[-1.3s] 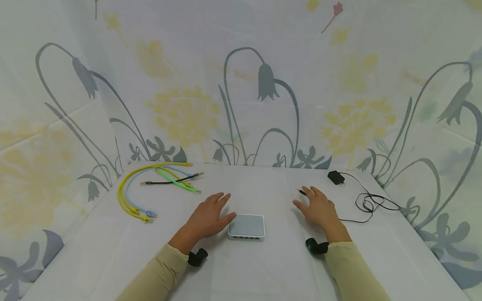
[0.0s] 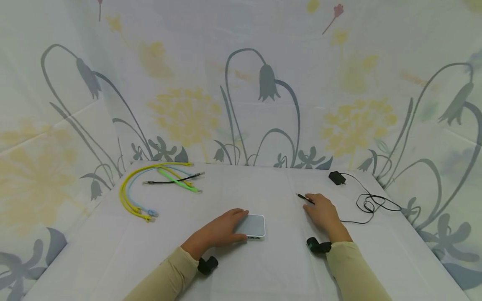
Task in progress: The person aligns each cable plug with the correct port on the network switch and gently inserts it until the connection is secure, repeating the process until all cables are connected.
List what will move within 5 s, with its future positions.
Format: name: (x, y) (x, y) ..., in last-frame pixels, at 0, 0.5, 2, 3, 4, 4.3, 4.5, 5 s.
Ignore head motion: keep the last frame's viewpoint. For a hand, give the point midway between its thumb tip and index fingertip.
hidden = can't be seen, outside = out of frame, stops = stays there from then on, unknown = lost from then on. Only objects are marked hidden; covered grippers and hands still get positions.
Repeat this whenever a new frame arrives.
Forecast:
black power adapter with cable: (363, 202) (363, 203) (352, 202) (346, 203) stops
right hand: (306, 199) (306, 203) (284, 212) (276, 221) (273, 224) stops

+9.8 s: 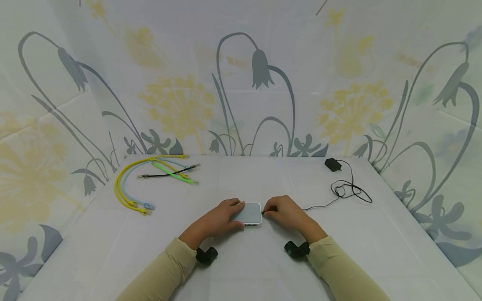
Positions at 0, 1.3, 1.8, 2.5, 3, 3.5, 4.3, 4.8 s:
white and grey network switch: (246, 214) (248, 214) (247, 213) (246, 212) (246, 212) (247, 211) (253, 209) (257, 207)
black power adapter with cable: (339, 191) (340, 200) stops
left hand: (247, 212) (246, 213) (245, 213) (237, 207) (235, 212) (239, 207) (249, 203) (254, 200)
right hand: (266, 212) (267, 222) (264, 227) (260, 210) stops

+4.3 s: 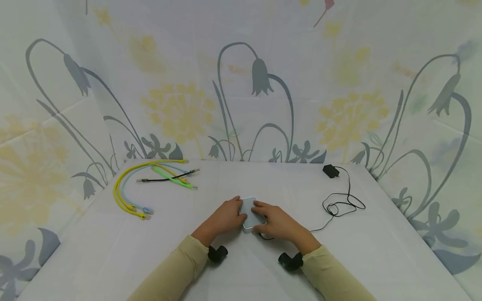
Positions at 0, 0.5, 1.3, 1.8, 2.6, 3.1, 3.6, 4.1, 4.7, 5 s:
white and grey network switch: (252, 214) (256, 212) (263, 207) (267, 204) stops
left hand: (247, 208) (253, 205) (260, 197) (265, 195) (265, 195) (260, 200) (246, 201) (230, 193) (213, 190) (208, 188)
right hand: (254, 217) (255, 215) (259, 211) (263, 208) stops

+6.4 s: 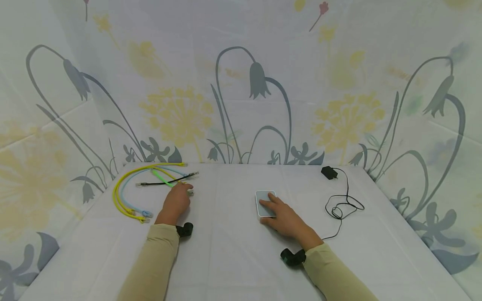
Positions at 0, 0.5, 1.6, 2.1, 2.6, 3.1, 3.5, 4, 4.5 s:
green ethernet cable: (169, 183) (167, 186) (173, 186) (175, 187) (181, 194) (183, 198) (185, 200) (191, 203) (197, 206)
left hand: (192, 192) (190, 194) (203, 188) (208, 191) (214, 195) (217, 196) (219, 198) (226, 202) (230, 204)

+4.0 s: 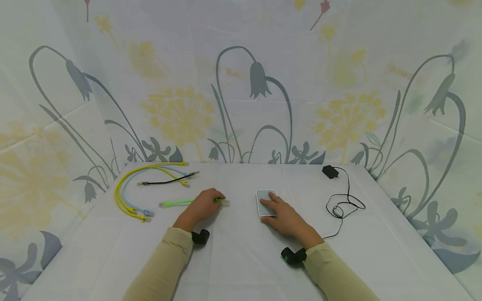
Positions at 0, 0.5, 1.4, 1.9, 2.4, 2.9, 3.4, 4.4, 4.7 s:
green ethernet cable: (192, 202) (197, 205) (205, 208) (211, 211) (214, 212) stops
left hand: (226, 201) (231, 203) (239, 207) (245, 210) (246, 210) stops

